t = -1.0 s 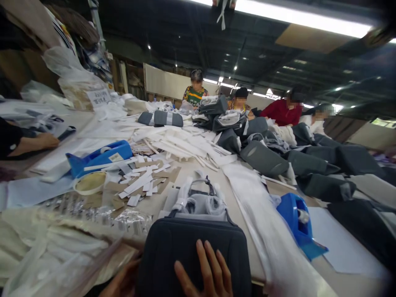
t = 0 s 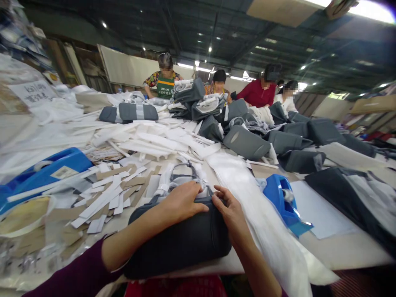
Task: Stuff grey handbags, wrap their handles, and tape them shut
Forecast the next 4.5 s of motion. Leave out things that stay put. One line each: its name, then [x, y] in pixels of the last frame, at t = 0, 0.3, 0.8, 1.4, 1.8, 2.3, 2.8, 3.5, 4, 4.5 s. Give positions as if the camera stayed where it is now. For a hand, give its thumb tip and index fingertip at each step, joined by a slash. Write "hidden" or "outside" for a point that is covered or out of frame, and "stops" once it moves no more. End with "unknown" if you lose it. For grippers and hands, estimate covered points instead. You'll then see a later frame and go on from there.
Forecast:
grey handbag: [179, 233] [185, 232] [190, 234] [177, 236] [160, 239] [158, 238] [155, 243] [182, 229] [187, 227] [191, 225]
left hand: [207, 209]/[204, 197] [212, 214]/[212, 202] [211, 221]/[211, 213] [204, 225]/[199, 214] [145, 237]/[140, 219] [134, 258]/[137, 246] [135, 229]/[135, 202] [158, 218]/[148, 206] unknown
right hand: [214, 196]/[215, 187] [219, 199]/[222, 184] [212, 208]/[218, 184] [204, 200]/[205, 183] [177, 217]/[177, 205] [175, 229]/[176, 207] [164, 232]/[158, 212] [222, 225]/[230, 208] [248, 233]/[240, 226] [229, 216]/[226, 200]

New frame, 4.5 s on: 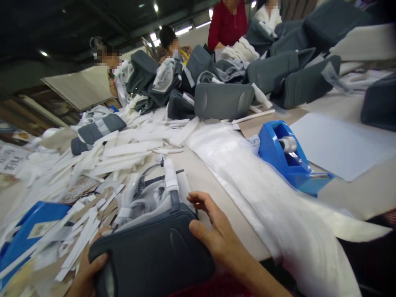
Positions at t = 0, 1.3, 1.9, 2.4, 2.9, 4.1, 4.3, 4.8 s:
grey handbag: [152, 252] [140, 268] [140, 278] [149, 264] [147, 267] [127, 268] [128, 264] [146, 226]
left hand: [116, 251]/[111, 232] [112, 247]/[107, 249] [117, 243]/[111, 244] [136, 204]/[138, 199] [140, 193]/[150, 187] [137, 234]/[144, 215] [140, 235]/[146, 221] [163, 224]/[159, 210]
right hand: [191, 224]/[190, 199] [168, 217]/[176, 187] [131, 248]/[123, 243] [136, 247]/[129, 241] [138, 243]/[131, 241] [147, 234]/[128, 233] [141, 231]/[132, 234] [170, 134]/[166, 133]

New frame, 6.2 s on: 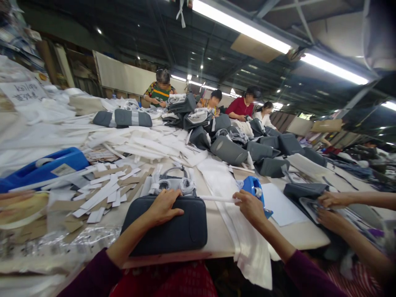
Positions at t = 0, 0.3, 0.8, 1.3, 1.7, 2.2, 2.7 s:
grey handbag: [166, 221] [166, 222] [166, 220] [169, 207] [163, 215] [167, 222] [168, 215]
left hand: [182, 211]/[182, 200] [182, 210]/[182, 201] [183, 209]/[182, 200] [182, 205]/[184, 196] [180, 206]/[185, 194] [184, 203]/[180, 197] [172, 193]/[177, 191]
right hand: [240, 202]/[233, 201] [238, 198]/[232, 197] [229, 199]/[223, 198] [198, 200]/[195, 198] [199, 206]/[199, 199] [195, 200]/[197, 197] [176, 196]/[171, 184]

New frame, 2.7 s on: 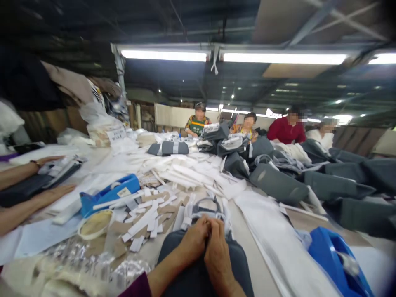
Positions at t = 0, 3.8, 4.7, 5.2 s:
grey handbag: [203, 260] [191, 232] [216, 253] [216, 253]
left hand: [207, 229]/[213, 229] [211, 193]/[211, 195] [230, 195]/[229, 202] [220, 184]/[222, 191]
right hand: [213, 236]/[207, 219] [174, 149]/[178, 150] [236, 175]/[241, 178] [225, 195]/[219, 181]

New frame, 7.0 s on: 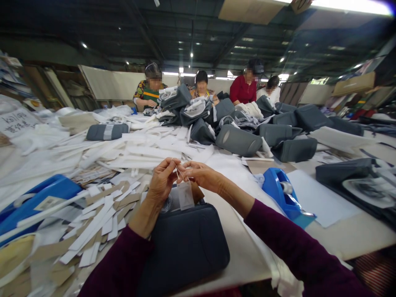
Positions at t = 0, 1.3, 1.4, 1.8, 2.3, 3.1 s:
grey handbag: [183, 243] [185, 238] [184, 238] [185, 237] [185, 228] [185, 231]
brown hang tag with string: [196, 192] hidden hidden hidden hidden [182, 167]
left hand: [175, 162]/[179, 163] [175, 183]/[181, 181] [175, 180]/[179, 178] [179, 181]/[175, 178] [179, 176]/[176, 175] [172, 170]/[167, 167]
right hand: [186, 174]/[183, 169] [183, 171]/[181, 173] [184, 173]/[180, 176] [182, 174]/[181, 174] [189, 167]/[185, 165] [182, 169]/[185, 171]

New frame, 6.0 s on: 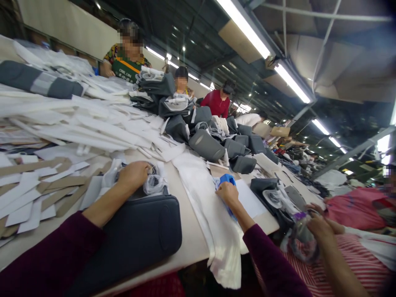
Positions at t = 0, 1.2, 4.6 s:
grey handbag: [127, 231] [122, 241] [127, 231]
white foam wrapping sheet: [207, 210] [184, 221] [131, 289]
left hand: [147, 169]/[149, 172] [163, 175]/[172, 174] [117, 151]/[121, 149]

